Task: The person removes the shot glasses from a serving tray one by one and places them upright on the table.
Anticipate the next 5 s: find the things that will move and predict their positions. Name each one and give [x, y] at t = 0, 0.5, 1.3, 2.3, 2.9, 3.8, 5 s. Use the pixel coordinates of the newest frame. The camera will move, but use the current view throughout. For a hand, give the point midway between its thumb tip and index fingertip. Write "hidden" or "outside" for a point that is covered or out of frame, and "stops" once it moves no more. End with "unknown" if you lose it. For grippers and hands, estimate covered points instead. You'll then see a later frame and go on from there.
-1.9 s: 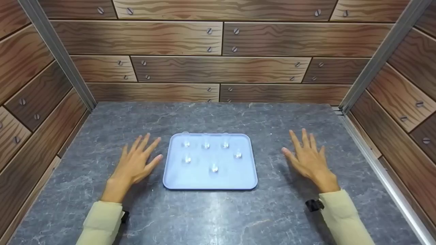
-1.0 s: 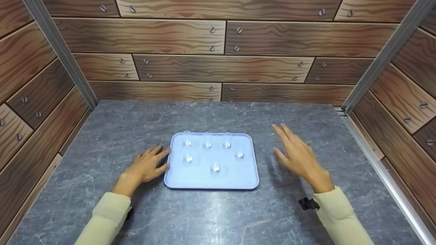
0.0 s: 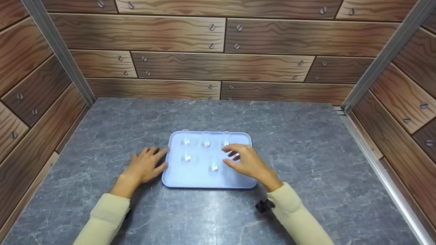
clear shot glass: [214, 164] [214, 164] [215, 162] [239, 151] [261, 149] [290, 147] [304, 150]
right hand: [229, 158] [222, 162] [220, 165] [242, 154] [265, 151] [292, 149] [306, 150]

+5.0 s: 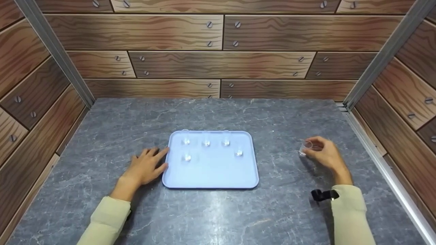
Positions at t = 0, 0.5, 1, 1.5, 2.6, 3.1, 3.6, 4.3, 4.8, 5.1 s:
clear shot glass: [239, 150] [239, 150] [239, 150] [239, 150] [239, 150] [239, 150] [240, 148] [242, 149] [251, 147] [260, 146]
right hand: [308, 148] [308, 148] [310, 146] [306, 140] [252, 145] [246, 148] [244, 149] [246, 150] [255, 148] [264, 147]

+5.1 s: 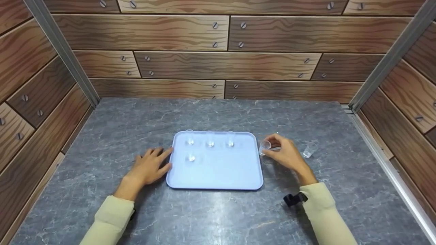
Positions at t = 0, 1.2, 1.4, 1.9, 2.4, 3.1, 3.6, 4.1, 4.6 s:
clear shot glass: [264, 148] [283, 145] stops
right hand: [268, 149] [287, 145] [288, 146] [288, 146] [289, 145] [282, 139] [264, 140] [249, 140] [241, 139]

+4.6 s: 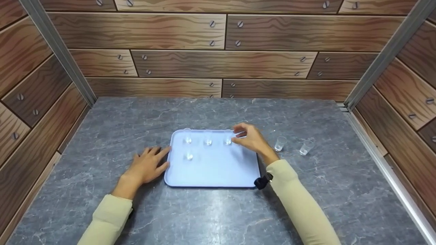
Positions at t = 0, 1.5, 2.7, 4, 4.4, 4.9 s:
clear shot glass: [228, 138] [229, 140] [251, 136] [322, 144] [327, 145] [335, 149]
right hand: [239, 137] [233, 142] [254, 139] [323, 145] [328, 146] [337, 148]

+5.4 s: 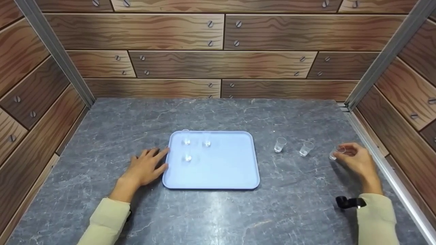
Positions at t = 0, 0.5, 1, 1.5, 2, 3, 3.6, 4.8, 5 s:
right hand: [339, 152] [338, 153] [340, 151] [344, 139] [309, 140] [243, 145] [228, 148] [211, 142] [211, 142]

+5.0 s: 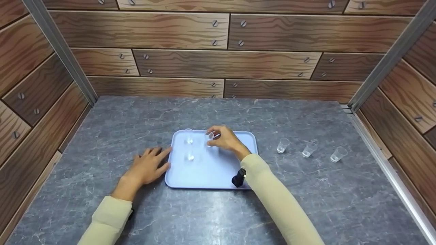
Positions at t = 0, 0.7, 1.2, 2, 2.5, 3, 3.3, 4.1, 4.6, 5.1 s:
clear shot glass: [210, 139] [208, 140] [211, 139] [223, 138] [229, 139] [234, 138] [239, 138] [269, 142] [290, 140] [310, 149]
right hand: [214, 142] [212, 143] [215, 141] [227, 140] [232, 142] [237, 140] [242, 140] [271, 144] [290, 143] [309, 150]

